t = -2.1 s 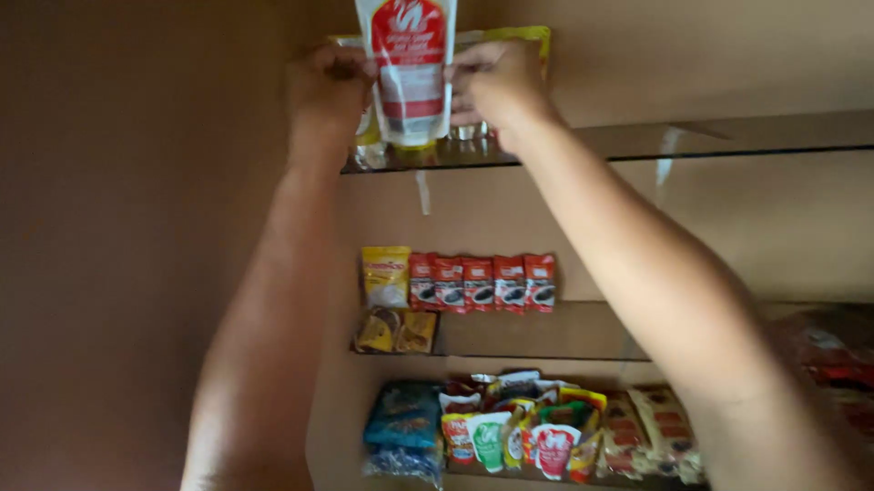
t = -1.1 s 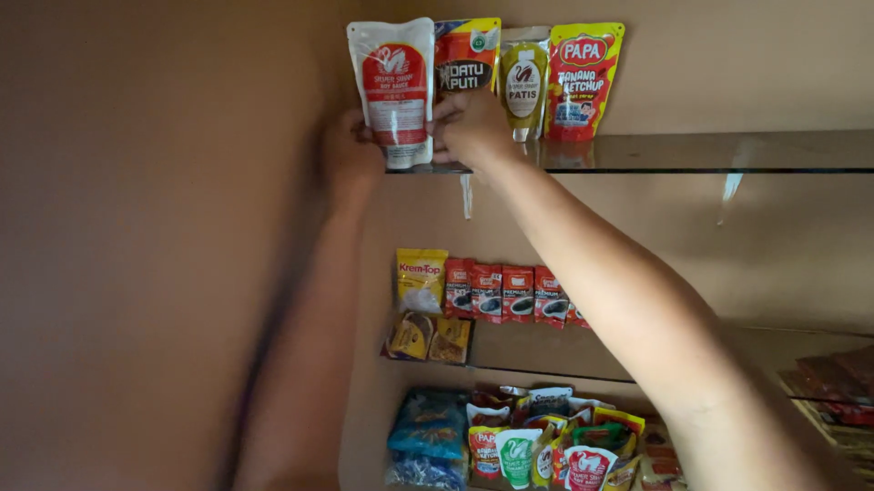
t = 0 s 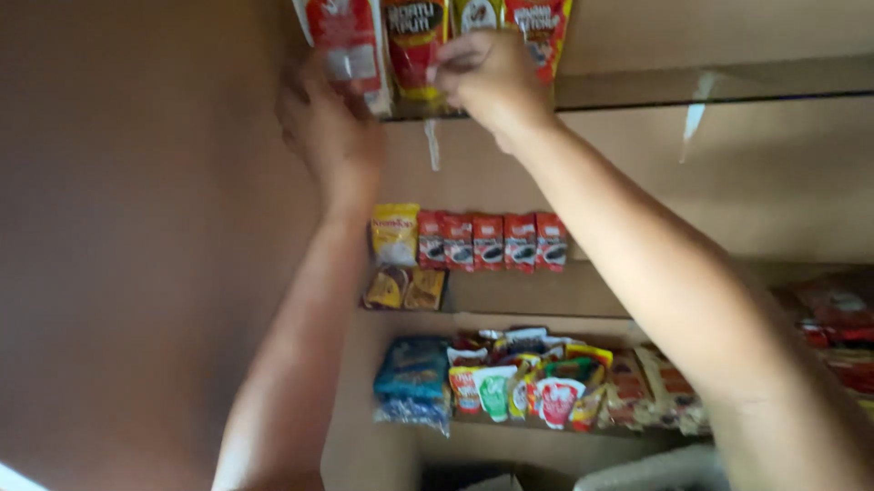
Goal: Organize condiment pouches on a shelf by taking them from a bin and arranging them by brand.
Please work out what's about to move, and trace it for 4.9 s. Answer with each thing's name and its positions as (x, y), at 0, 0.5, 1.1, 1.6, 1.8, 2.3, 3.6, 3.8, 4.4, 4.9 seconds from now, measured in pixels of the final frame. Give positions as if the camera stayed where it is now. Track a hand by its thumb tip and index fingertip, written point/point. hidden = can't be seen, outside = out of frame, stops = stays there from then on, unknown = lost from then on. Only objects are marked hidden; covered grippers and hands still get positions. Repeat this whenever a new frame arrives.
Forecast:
red and yellow Datu Puti pouch: hidden hidden outside outside outside outside outside (740, 484) (765, 490) (708, 473)
left hand: (352, 95)/(320, 52) (543, 253)/(537, 240) outside outside outside outside outside outside outside outside/(702, 480)
right hand: (431, 75)/(438, 58) (601, 241)/(599, 233) outside outside outside outside outside/(783, 488) outside outside outside

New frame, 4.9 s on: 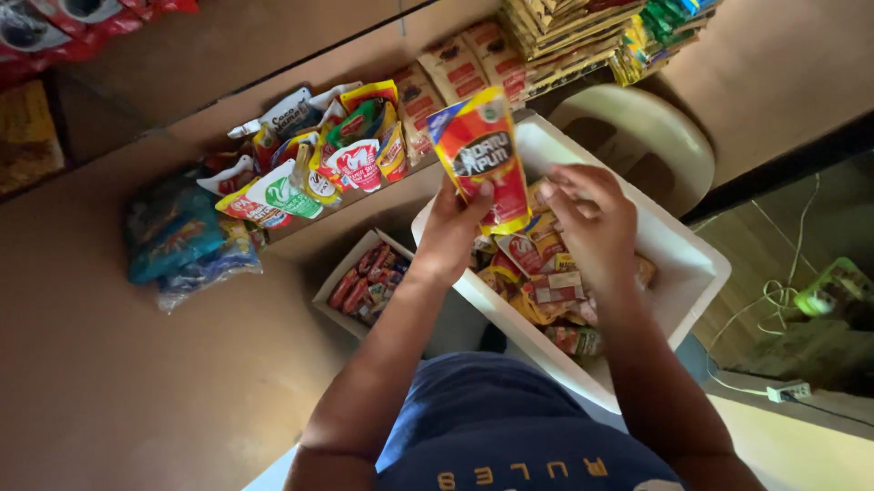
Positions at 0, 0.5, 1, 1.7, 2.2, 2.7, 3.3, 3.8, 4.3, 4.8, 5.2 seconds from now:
red and yellow Datu Puti pouch: (483, 161) (520, 136) hidden hidden hidden hidden hidden hidden hidden hidden hidden
yellow Silver Swan patis pouch: (461, 187) (461, 187) (461, 187) (461, 187) (461, 187) (461, 187) (461, 187) (461, 187) (461, 187) (471, 195) (485, 206)
left hand: (491, 187)/(482, 159) (498, 174)/(472, 131) unknown
right hand: (541, 194)/(545, 171) (547, 165)/(549, 127) unknown

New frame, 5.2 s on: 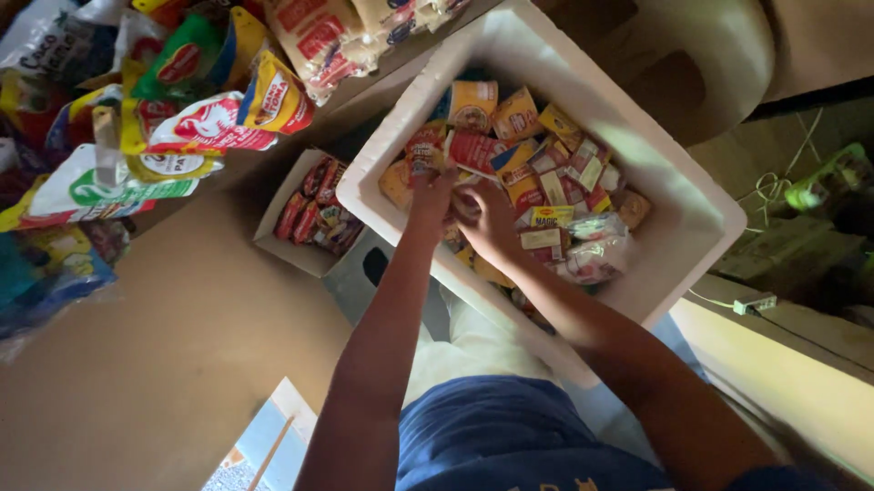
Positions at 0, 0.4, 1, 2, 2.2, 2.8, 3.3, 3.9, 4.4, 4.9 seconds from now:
yellow Silver Swan patis pouch: (448, 175) (468, 190) (481, 207) (481, 146) (496, 143) (518, 167) (534, 154) hidden hidden hidden
left hand: (452, 168)/(451, 171) (459, 187)/(462, 174) (474, 175)/(467, 170) (462, 193)/(454, 174) (461, 191)/(451, 181) (477, 177)/(471, 164) (473, 177)/(471, 156) unknown
right hand: (453, 212)/(455, 197) (487, 192)/(490, 183) (508, 191)/(508, 182) (518, 193)/(518, 179) (524, 193)/(527, 183) (538, 195)/(538, 171) (591, 162)/(588, 132) unknown

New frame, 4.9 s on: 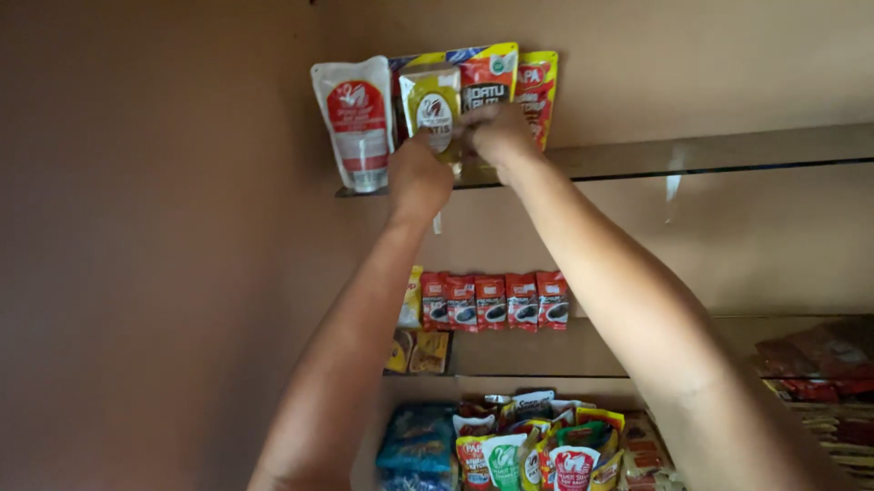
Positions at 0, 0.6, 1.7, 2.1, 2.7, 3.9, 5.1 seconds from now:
yellow Silver Swan patis pouch: (433, 117) (432, 117) (426, 126) (414, 145) stops
left hand: (437, 157)/(433, 134) (449, 166)/(444, 150) (454, 168)/(446, 149) (537, 250)/(530, 220) outside outside outside
right hand: (461, 131)/(458, 123) (448, 151)/(453, 148) (473, 154)/(493, 139) (587, 263)/(594, 234) outside outside outside

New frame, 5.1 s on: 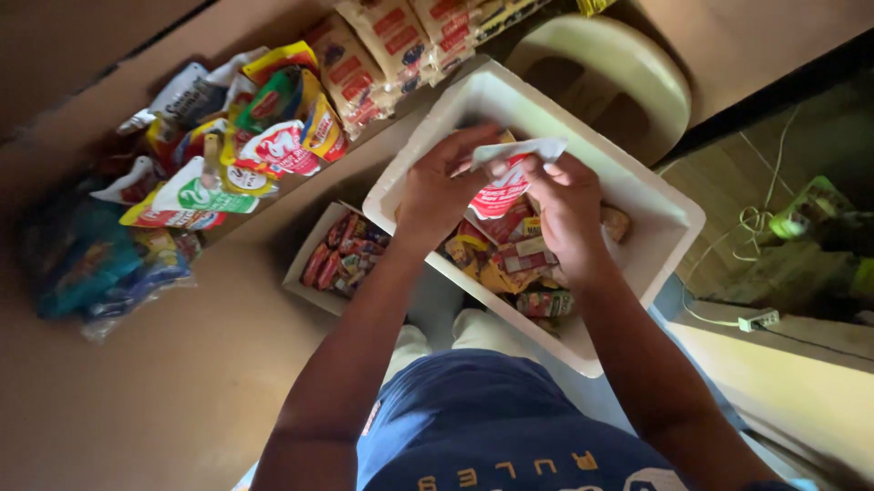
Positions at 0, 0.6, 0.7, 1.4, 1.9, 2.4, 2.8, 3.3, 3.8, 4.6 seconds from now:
white Silver Swan soy sauce pouch: (507, 177) (495, 136) (491, 139) (506, 116) outside hidden hidden hidden hidden hidden
left hand: (499, 166)/(491, 132) (472, 161)/(464, 141) (469, 166)/(463, 143) (460, 157)/(463, 131) (315, 38)/outside unknown
right hand: (528, 164)/(523, 148) (527, 168)/(518, 148) (531, 164)/(522, 144) (537, 150)/(519, 125) outside unknown

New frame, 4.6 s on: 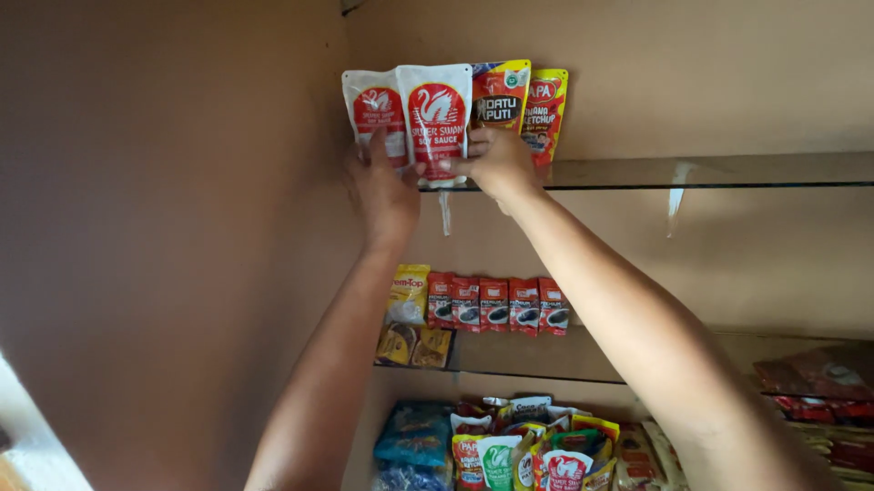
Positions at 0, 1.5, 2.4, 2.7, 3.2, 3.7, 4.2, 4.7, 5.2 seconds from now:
left hand: (419, 169)/(379, 127) outside outside outside outside outside outside outside outside
right hand: (443, 165)/(461, 141) outside outside outside outside outside outside outside outside

